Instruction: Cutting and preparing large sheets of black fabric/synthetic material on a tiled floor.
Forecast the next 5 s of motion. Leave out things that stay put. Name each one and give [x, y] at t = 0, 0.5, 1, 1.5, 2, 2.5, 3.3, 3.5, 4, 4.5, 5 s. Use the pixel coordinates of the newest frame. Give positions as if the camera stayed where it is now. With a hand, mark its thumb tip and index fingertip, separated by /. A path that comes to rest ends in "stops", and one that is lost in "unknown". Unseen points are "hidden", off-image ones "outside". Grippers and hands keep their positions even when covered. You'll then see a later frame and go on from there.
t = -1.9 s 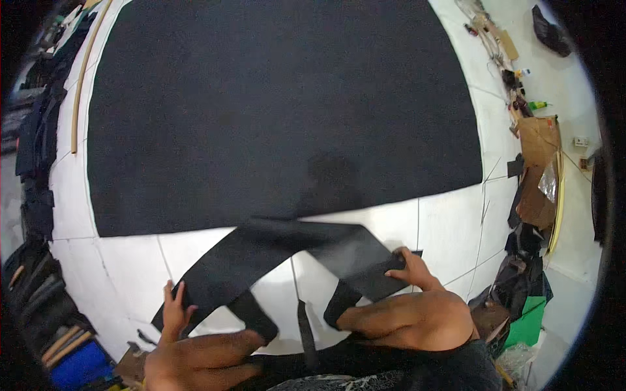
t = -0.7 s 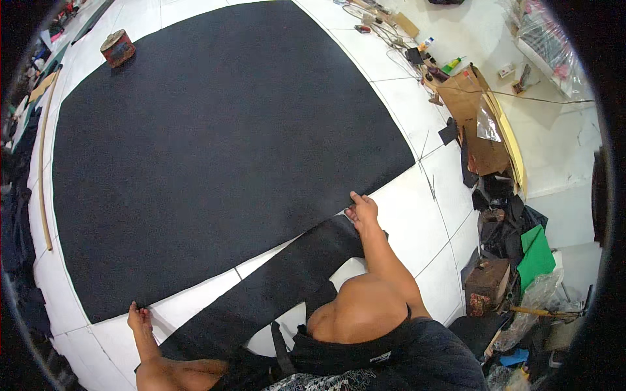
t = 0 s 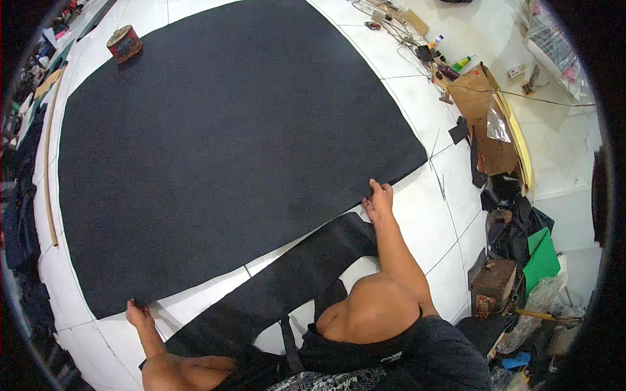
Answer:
long black fabric offcut strip: [274, 288] [274, 288] [274, 288] [274, 288] [274, 288] [263, 295] [285, 262] [282, 228] [284, 219] [292, 215] [266, 226]
large matte black fabric sheet stack: [230, 142] [218, 138] [225, 134] [207, 136] [228, 123] stops
left hand: [130, 296]/[132, 295] [85, 252]/[83, 256] [83, 245]/[82, 247] [123, 226]/[111, 222] [136, 258]/[125, 250] [200, 342]/[179, 325] [120, 298]/[115, 297] [115, 264]/[109, 261] [155, 271]/[135, 257] [154, 267]/[129, 254] [147, 283]/[134, 278]
right hand: [371, 181]/[380, 182] [359, 126]/[373, 123] [379, 145]/[383, 149] [324, 145]/[332, 125] [324, 184]/[333, 158] [366, 237]/[372, 222] [440, 197]/[442, 191] [429, 168]/[432, 162] [352, 190]/[367, 175] [381, 174]/[394, 164] [386, 169]/[396, 157]

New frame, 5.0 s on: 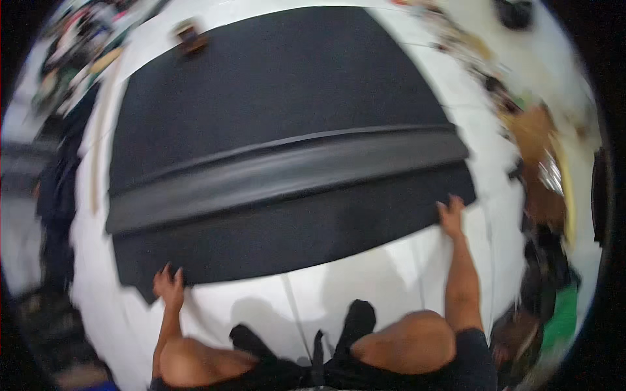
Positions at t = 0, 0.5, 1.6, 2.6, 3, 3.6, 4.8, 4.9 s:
long black fabric offcut strip: [313, 244] [244, 265] [211, 273] [278, 258] [297, 253] [313, 247] [254, 263] [254, 262]
left hand: [182, 271]/[170, 264] [151, 272]/[146, 286] [141, 276]/[134, 288] [147, 271]/[134, 267] [192, 290]/[189, 276] [190, 287]/[187, 274] [204, 287]/[196, 274] [204, 287]/[196, 274]
right hand: [439, 206]/[451, 195] [392, 239]/[402, 221] [398, 232]/[410, 215] [385, 249]/[386, 230] [378, 249]/[379, 234] [376, 249]/[379, 236] [392, 245]/[394, 234] [393, 245]/[394, 233]

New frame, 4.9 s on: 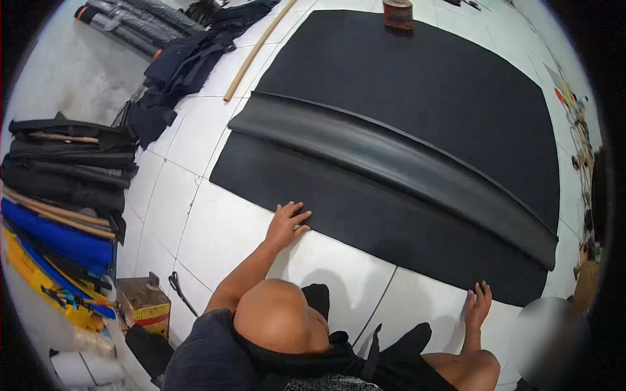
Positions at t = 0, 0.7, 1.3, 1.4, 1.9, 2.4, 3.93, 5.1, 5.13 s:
long black fabric offcut strip: [372, 238] [385, 247] [385, 247] [385, 247] [385, 247] [385, 247] hidden hidden hidden
large matte black fabric sheet stack: [403, 127] [403, 127] [403, 127] [416, 135] [414, 132] [419, 137] [440, 160] [428, 161] [428, 161]
left hand: [308, 229]/[309, 214] [317, 215]/[308, 197] [315, 218]/[306, 200] [315, 218]/[305, 200] [316, 218]/[307, 197] [311, 217]/[306, 195] [250, 194]/[254, 191] [342, 193]/[337, 170] [341, 193]/[337, 169]
right hand: [471, 295]/[478, 286] [488, 257]/[494, 251] [465, 184]/[474, 166] [465, 183]/[474, 167] [471, 183]/[476, 177] [460, 262]/[461, 251] [463, 291]/[472, 280] [515, 230]/[529, 229] [516, 231]/[529, 230]

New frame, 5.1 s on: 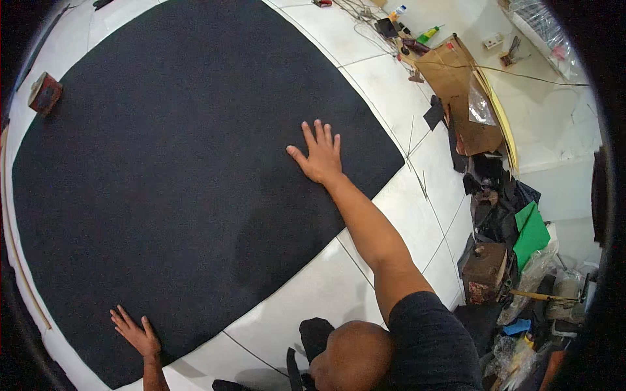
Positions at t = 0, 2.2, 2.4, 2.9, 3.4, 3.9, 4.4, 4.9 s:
right hand: [292, 148]/[310, 124] outside/[380, 375] unknown

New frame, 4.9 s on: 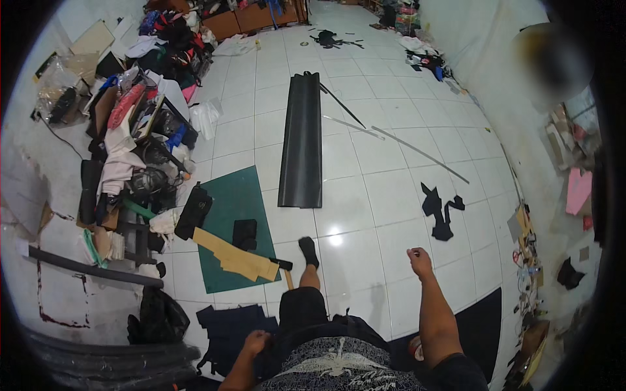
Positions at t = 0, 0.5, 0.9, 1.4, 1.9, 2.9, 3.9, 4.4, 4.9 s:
glossy black synthetic sheet: [302, 140] [302, 140] [306, 167] [315, 129] [425, 100] [566, 266] [523, 270] [520, 315] [526, 362]
left hand: [268, 333]/[266, 332] [303, 264]/[297, 265] [308, 251]/[302, 252] [302, 241]/[296, 241] [317, 85]/[310, 69] unknown
right hand: [408, 253]/[411, 254] [328, 222]/[335, 227] [320, 206]/[330, 206] [320, 161]/[322, 164] [417, 14]/[415, 10] [426, 381]/outside [429, 362]/[446, 358] [406, 390]/[410, 380] outside

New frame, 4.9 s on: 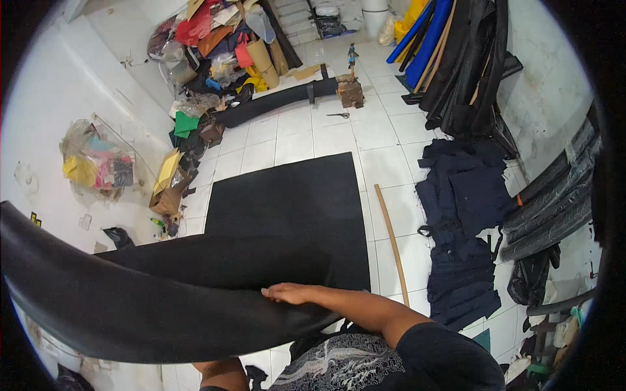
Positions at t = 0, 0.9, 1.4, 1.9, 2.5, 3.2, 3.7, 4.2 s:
glossy black synthetic sheet: [176, 298] [156, 254] [167, 228] [206, 136] [280, 222] [273, 256] [269, 251] [256, 236]
left hand: [135, 253]/[143, 244] [156, 217]/[165, 213] [175, 202]/[183, 202] [178, 198]/[185, 201] [249, 253]/[244, 251] [262, 288]/[262, 292] [220, 258]/[218, 256] [186, 259]/[187, 254]
right hand: [264, 288]/[264, 295] [203, 252]/[221, 260] [245, 241]/[250, 244] [230, 171]/[232, 165] [255, 248]/[262, 248] [322, 249]/[325, 249] [346, 268]/[349, 271] [323, 241]/[324, 239]

